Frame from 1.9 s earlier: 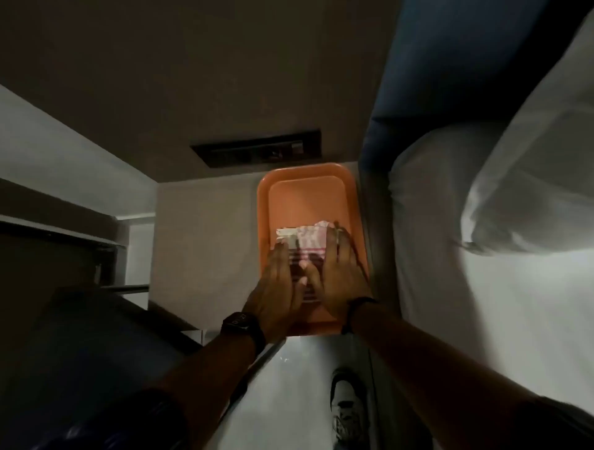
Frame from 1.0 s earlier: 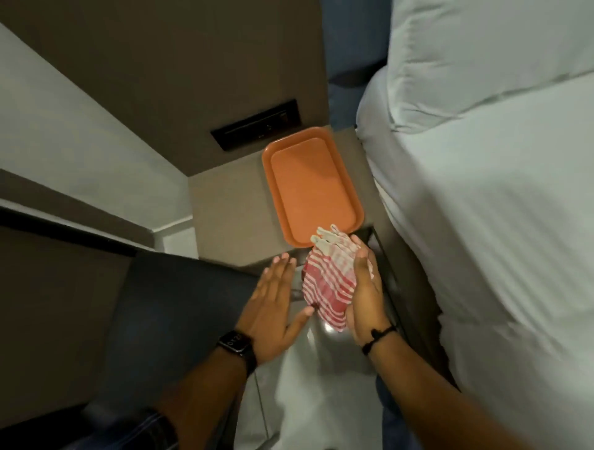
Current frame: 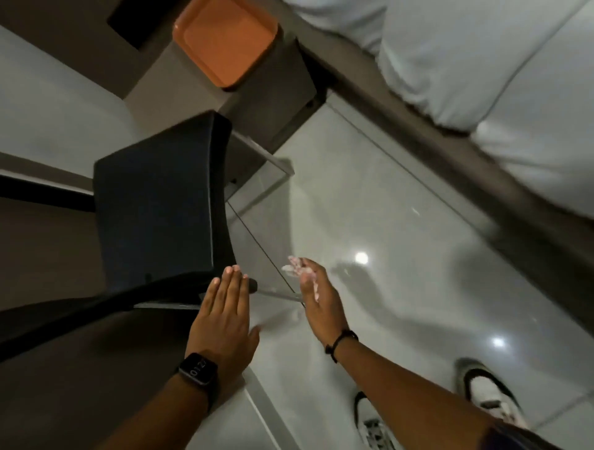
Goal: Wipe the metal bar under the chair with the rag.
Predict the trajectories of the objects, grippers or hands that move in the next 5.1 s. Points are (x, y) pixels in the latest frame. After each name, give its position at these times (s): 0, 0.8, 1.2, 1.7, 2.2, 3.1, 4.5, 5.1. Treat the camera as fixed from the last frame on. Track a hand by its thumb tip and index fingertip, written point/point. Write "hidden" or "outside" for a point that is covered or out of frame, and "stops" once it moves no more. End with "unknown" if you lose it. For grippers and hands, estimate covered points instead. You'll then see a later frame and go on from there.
red and white striped rag: (297, 269) (294, 296) (298, 298) (292, 292) (292, 292) (287, 287) (294, 288) (276, 289)
left hand: (261, 318)/(240, 271) (259, 314)/(253, 271) (250, 310)/(249, 271) (265, 303)/(257, 270) (271, 297)/(266, 261) (257, 295)/(262, 259) (249, 293)/(256, 259) (241, 303)/(237, 277)
right hand: (299, 271)/(297, 258) (281, 282)/(268, 278) (285, 284)/(273, 276) (268, 282)/(263, 272) (277, 278)/(263, 268) (272, 272)/(256, 262) (293, 280)/(281, 291) (271, 279)/(260, 279)

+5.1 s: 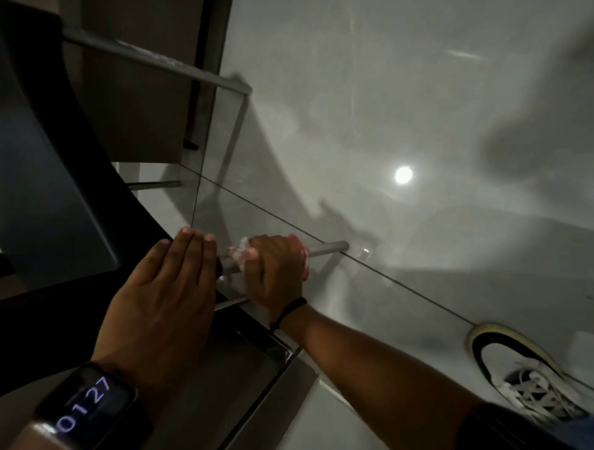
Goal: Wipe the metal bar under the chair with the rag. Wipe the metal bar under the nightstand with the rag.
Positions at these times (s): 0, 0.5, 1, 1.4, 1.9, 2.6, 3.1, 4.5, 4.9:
red and white striped rag: (277, 252) (303, 249) (301, 244) (298, 186) outside (123, 26) (130, 12) (176, 66) (172, 58)
left hand: (200, 304)/(190, 262) (226, 279)/(197, 239) (229, 275)/(196, 238) (203, 201)/(165, 166) outside outside outside outside outside
right hand: (256, 240)/(247, 248) (286, 235)/(270, 247) (289, 230)/(277, 254) (326, 152)/(300, 171) outside (106, 26)/(105, 40) (101, 0)/(112, 29) (172, 64)/(169, 75) (165, 63)/(174, 77)

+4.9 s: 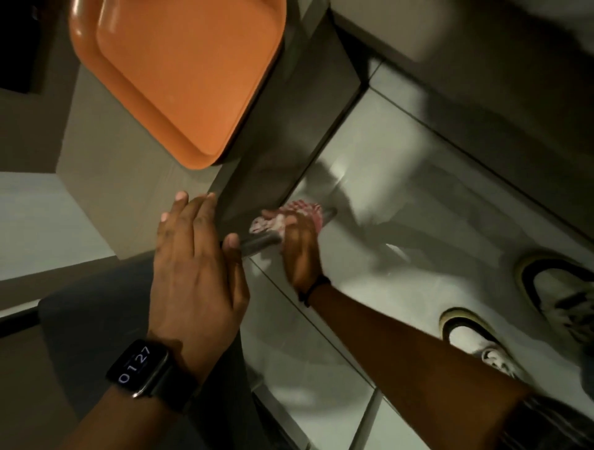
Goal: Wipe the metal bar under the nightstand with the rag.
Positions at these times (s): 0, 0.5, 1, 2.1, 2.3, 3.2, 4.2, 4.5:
red and white striped rag: (289, 215) (281, 221) (271, 220) (255, 236) (291, 218) (299, 213) (299, 213) (254, 217)
left hand: (229, 235)/(210, 199) (228, 238)/(205, 200) (231, 238)/(209, 200) (212, 243)/(200, 212) (209, 243)/(204, 213) (214, 246)/(203, 213) (214, 243)/(202, 211) (207, 241)/(193, 214)
right hand: (287, 232)/(280, 224) (280, 215)/(281, 224) (256, 231)/(240, 209) (268, 221)/(259, 235) (299, 211)/(293, 227) (306, 211)/(302, 210) (315, 203)/(305, 215) (282, 211)/(260, 220)

